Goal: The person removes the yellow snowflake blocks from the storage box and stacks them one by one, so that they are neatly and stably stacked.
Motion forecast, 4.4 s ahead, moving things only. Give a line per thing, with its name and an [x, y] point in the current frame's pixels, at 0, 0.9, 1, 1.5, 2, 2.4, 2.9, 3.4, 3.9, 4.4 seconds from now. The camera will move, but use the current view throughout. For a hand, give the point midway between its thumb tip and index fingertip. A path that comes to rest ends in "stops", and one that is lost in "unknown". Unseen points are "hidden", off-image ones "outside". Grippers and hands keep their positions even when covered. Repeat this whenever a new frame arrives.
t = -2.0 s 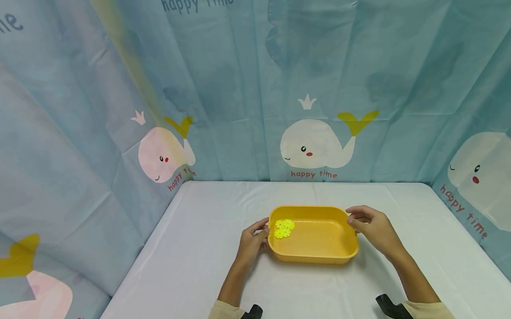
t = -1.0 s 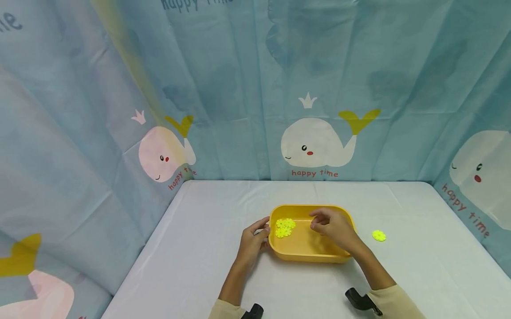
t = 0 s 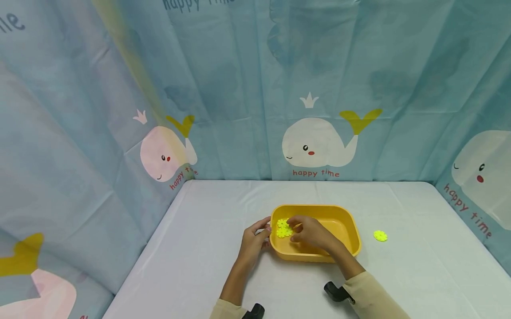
yellow snowflake block: hidden hidden hidden [284, 235] [285, 236] [288, 236] [294, 234] [308, 226] [330, 220] [349, 219]
right hand: [284, 234] [282, 238] [282, 239] [282, 241] [283, 241] [286, 240] [294, 235] [307, 226] [329, 220] [350, 219]

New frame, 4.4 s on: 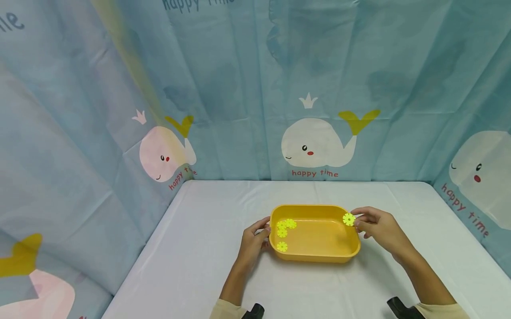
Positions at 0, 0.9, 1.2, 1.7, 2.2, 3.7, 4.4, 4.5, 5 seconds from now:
yellow snowflake block: [348, 219] [378, 225] [380, 228] [382, 233] stops
right hand: [349, 219] [382, 225] [387, 227] [386, 231] [384, 233] [376, 219] [344, 217] [339, 217] [316, 223]

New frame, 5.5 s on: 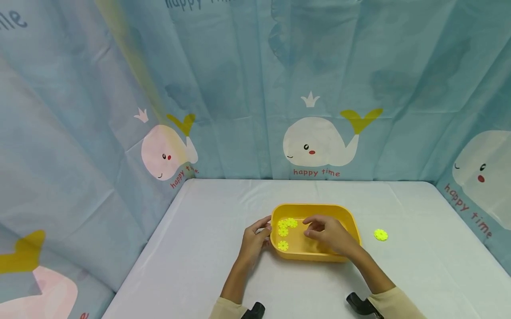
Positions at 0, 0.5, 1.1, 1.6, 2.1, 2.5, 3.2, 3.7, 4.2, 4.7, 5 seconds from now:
yellow snowflake block: [283, 245] [283, 245] [283, 245] [283, 245] [283, 246] [286, 246] [286, 246] [295, 240] [313, 234] [336, 227] [349, 224]
right hand: [300, 231] [288, 240] [281, 244] [279, 248] [279, 249] [282, 249] [283, 246] [294, 239] [311, 234] [336, 226] [349, 223]

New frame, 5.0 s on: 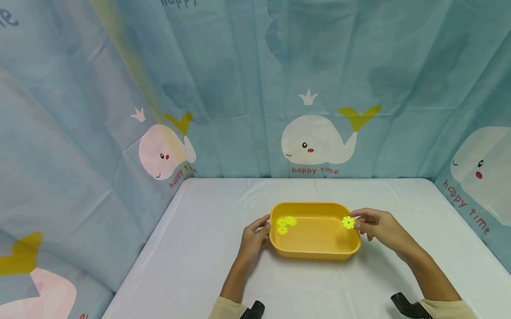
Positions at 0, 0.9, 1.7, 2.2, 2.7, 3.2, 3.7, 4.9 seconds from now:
yellow snowflake block: [348, 222] [377, 223] [382, 230] stops
right hand: [348, 221] [380, 221] [387, 229] [386, 230] [385, 231] [383, 232] [384, 232] [357, 206]

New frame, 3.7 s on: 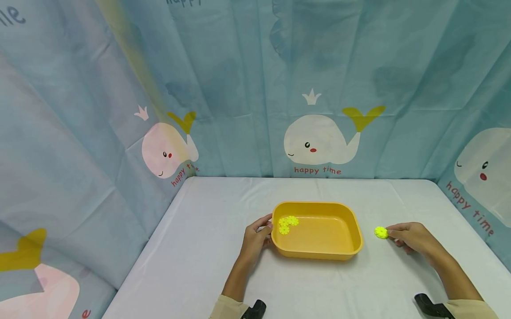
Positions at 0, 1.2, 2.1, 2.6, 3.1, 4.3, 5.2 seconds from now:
right hand: [386, 233] [360, 207] [316, 211] [298, 219] [291, 224] [288, 225] [285, 230]

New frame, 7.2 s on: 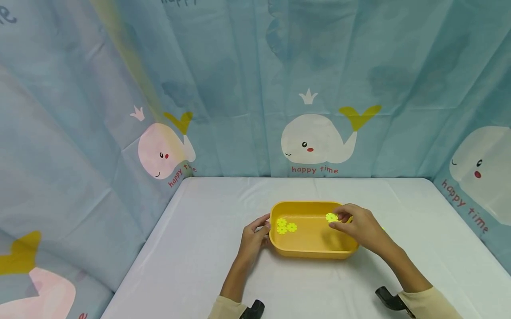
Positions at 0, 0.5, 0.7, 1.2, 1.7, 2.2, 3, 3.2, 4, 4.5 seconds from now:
yellow snowflake block: [331, 217] [355, 219] [363, 219] [377, 222] [380, 228] [380, 229] [378, 229] [379, 229] [379, 230] hidden
right hand: [329, 223] [352, 222] [359, 223] [374, 226] [380, 231] [380, 232] [379, 233] [378, 233] [373, 217] [349, 211]

